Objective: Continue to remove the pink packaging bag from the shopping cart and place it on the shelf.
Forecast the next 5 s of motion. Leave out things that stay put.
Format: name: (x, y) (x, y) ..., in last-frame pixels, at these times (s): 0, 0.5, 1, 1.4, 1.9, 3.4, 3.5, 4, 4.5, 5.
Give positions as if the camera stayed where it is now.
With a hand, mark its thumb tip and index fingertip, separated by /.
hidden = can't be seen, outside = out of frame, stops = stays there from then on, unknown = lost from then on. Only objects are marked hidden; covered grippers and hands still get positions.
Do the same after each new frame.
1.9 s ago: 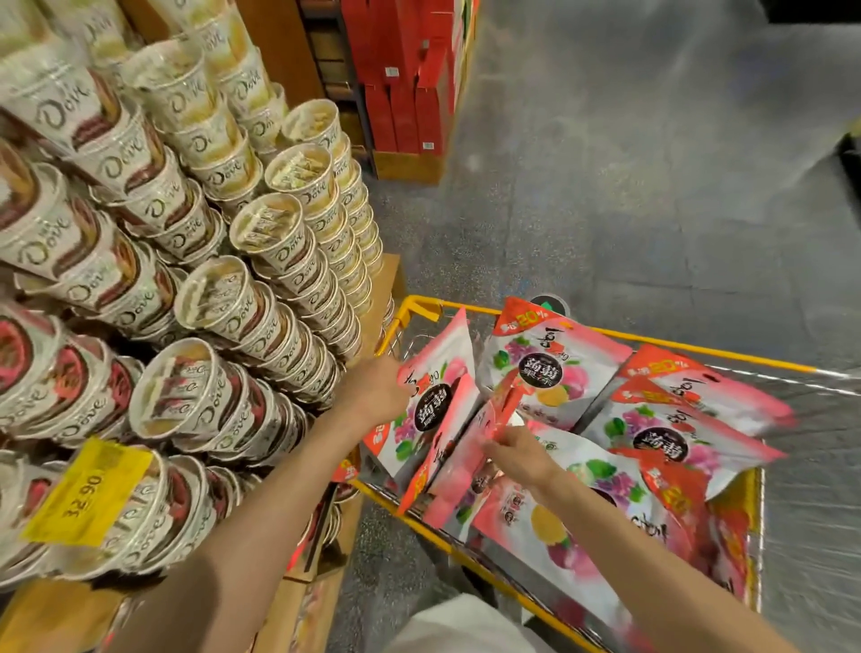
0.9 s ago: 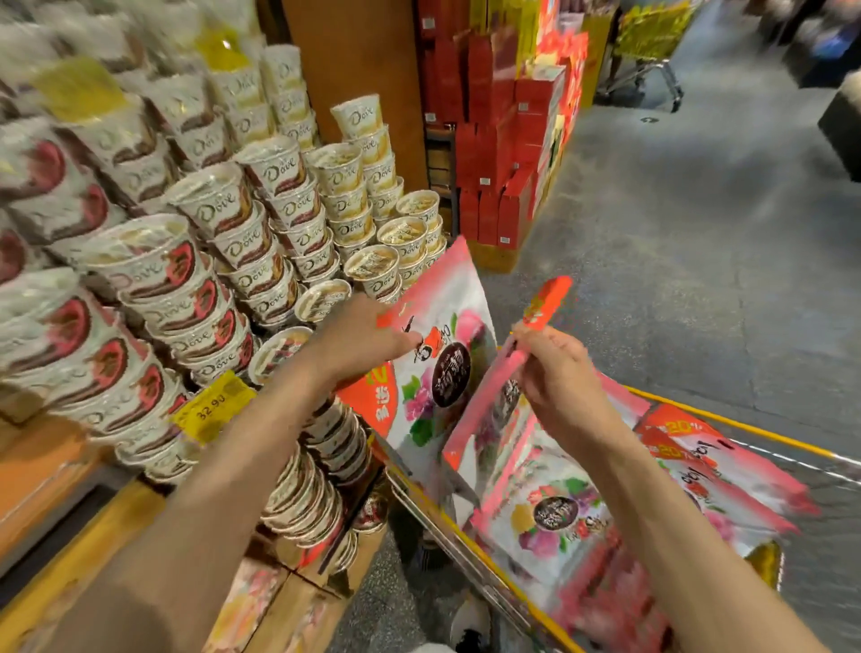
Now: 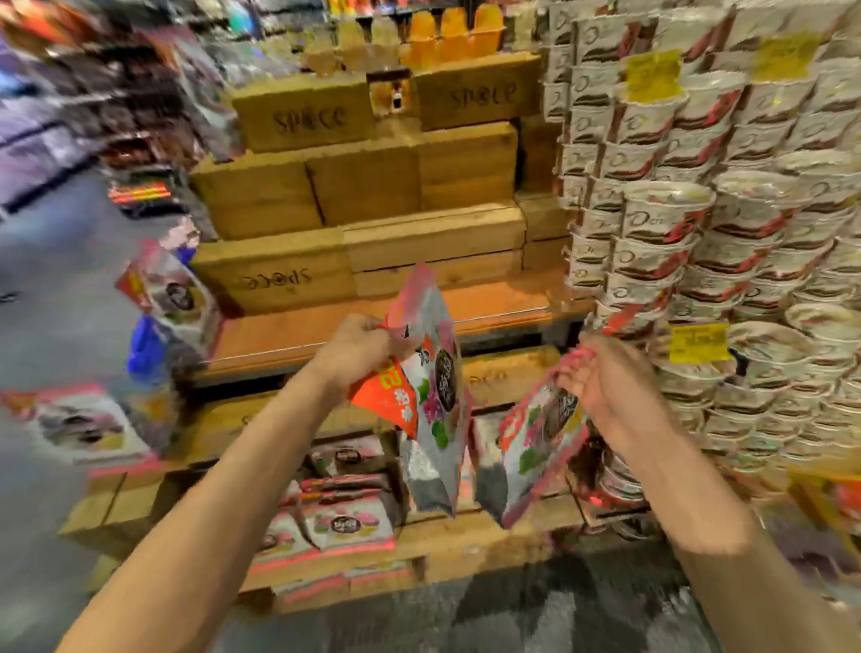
pink and white jelly bag: (436, 388) (235, 387) (232, 379) (242, 377) (236, 375) hidden hidden hidden hidden hidden
pink and white jelly bag: (545, 428) (361, 368) (335, 353) (331, 358) (331, 363) hidden hidden hidden hidden hidden
left hand: (417, 349)/(408, 357) (203, 345)/(198, 344) (210, 344)/(205, 341) (226, 342)/(222, 338) (225, 325)/(237, 338) outside outside outside outside outside
right hand: (575, 338)/(581, 347) (344, 311)/(332, 317) (322, 307)/(309, 311) (317, 308)/(310, 313) (309, 309)/(304, 319) outside outside outside outside outside

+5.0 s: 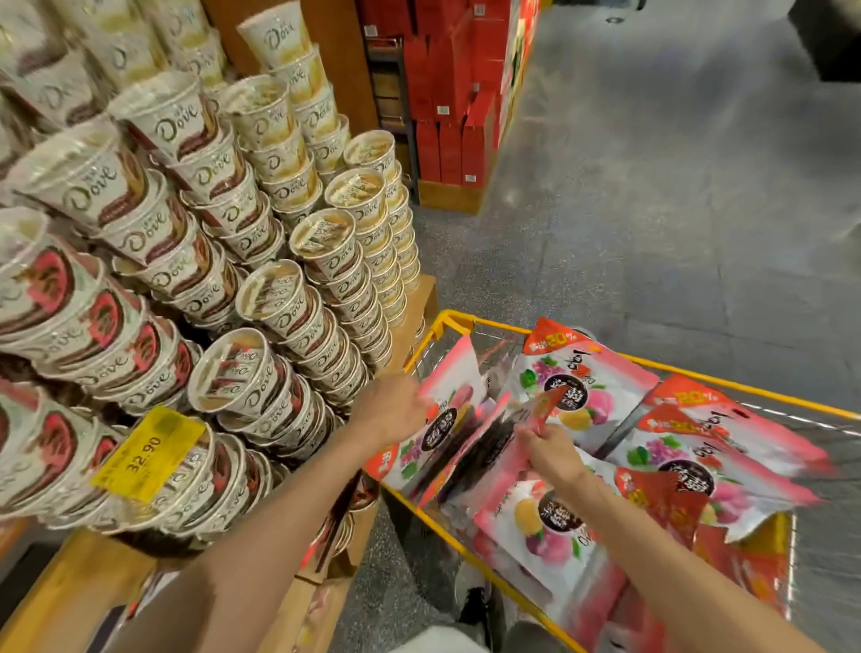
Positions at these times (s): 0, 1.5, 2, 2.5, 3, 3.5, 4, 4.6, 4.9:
pink and white jelly bag: (436, 424) outside hidden outside outside outside outside stops
pink and white jelly bag: (495, 451) outside outside outside outside outside outside stops
right hand: (518, 427)/(514, 448) outside unknown

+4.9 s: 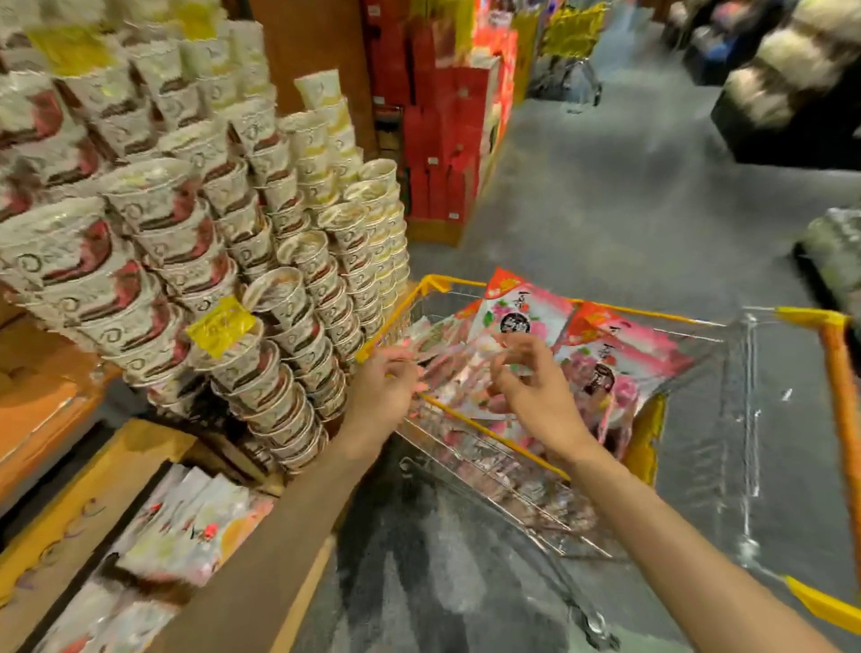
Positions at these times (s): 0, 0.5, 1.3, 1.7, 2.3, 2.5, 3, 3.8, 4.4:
pink and white jelly bag: hidden (457, 348) (459, 329) (473, 307) (203, 550) outside outside outside outside
pink and white jelly bag: hidden (509, 359) (503, 339) (529, 320) (364, 484) (219, 595) outside outside outside
left hand: (412, 366)/(419, 361) (486, 328)/(475, 313) (461, 335)/(457, 338) (472, 298)/(467, 300) (157, 460)/(144, 491) outside outside outside outside
right hand: (494, 368)/(499, 342) (537, 357)/(544, 357) (516, 345)/(519, 348) (517, 297)/(527, 308) (335, 396)/(351, 422) (197, 497)/(204, 522) outside outside outside

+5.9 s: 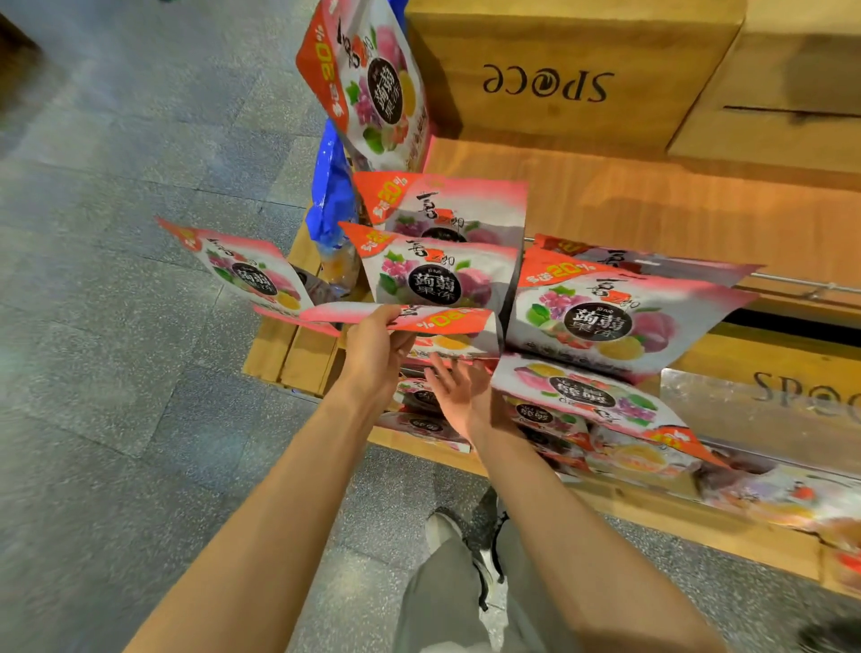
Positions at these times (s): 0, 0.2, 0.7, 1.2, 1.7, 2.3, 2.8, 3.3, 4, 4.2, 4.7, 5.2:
left hand: (403, 312)/(403, 315) (415, 313)/(418, 319) (414, 323)/(412, 333) (411, 353)/(419, 367) (504, 464)/(518, 456) unknown
right hand: (460, 369)/(444, 359) (460, 368)/(462, 363) (408, 363)/(409, 358) (436, 415)/(461, 396) (561, 546)/(603, 493) unknown

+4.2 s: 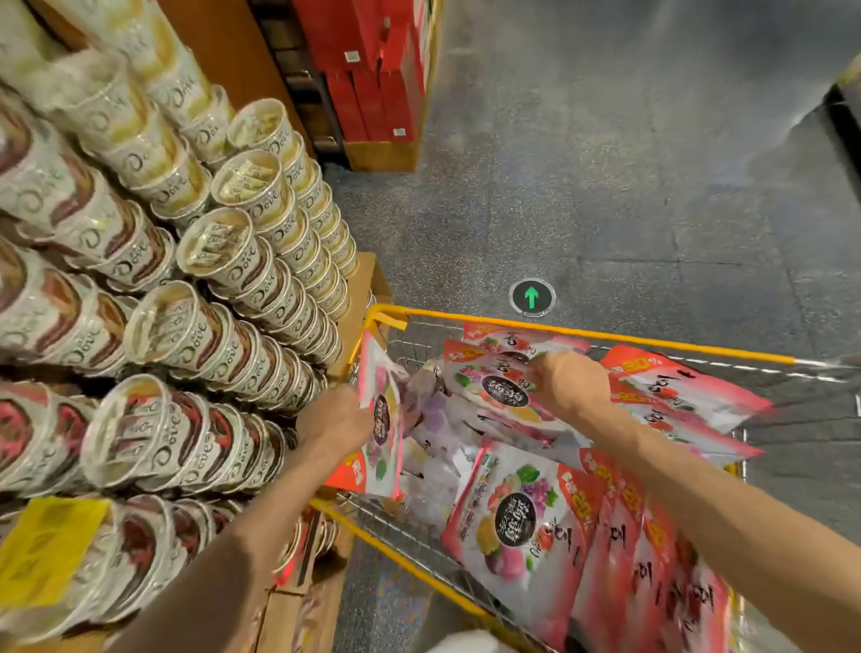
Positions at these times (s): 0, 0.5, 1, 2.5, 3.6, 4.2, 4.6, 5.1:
pink and white jelly bag: (378, 420) (326, 483) outside outside outside outside stops
pink and white jelly bag: (504, 392) (483, 515) outside hidden hidden hidden hidden hidden
left hand: (361, 409)/(352, 420) (242, 565)/(235, 574) outside unknown
right hand: (534, 376)/(542, 382) (507, 483)/(563, 519) outside unknown

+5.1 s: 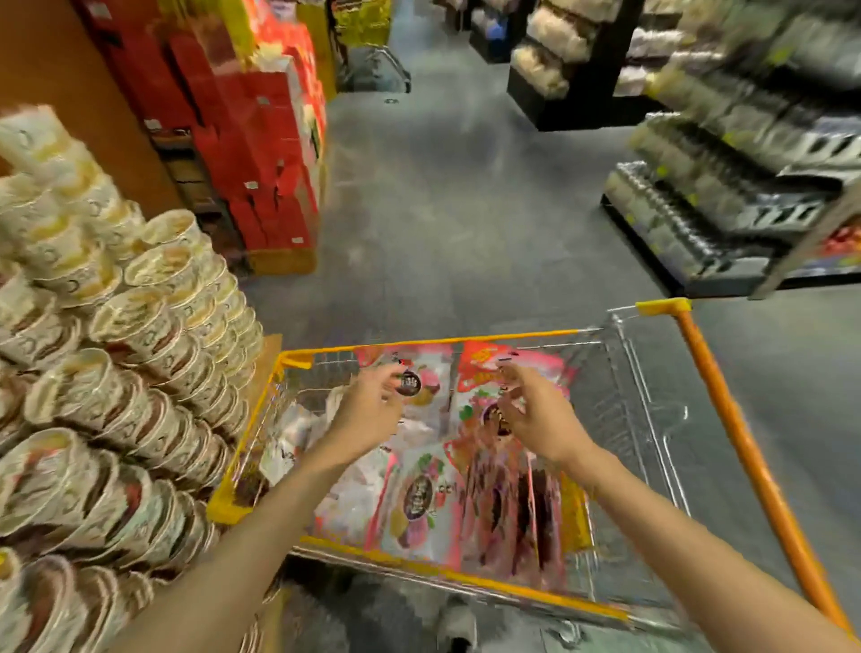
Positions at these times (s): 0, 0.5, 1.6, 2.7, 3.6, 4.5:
pink and white jelly bag: (408, 384) (408, 384) (404, 387) outside hidden hidden
pink and white jelly bag: (496, 417) (496, 417) (500, 421) outside hidden hidden
left hand: (388, 396)/(405, 372) (418, 360)/(422, 336) (375, 363)/(388, 363) outside unknown
right hand: (501, 406)/(495, 368) (522, 391)/(520, 366) (522, 400)/(515, 402) (327, 608)/(302, 599) unknown

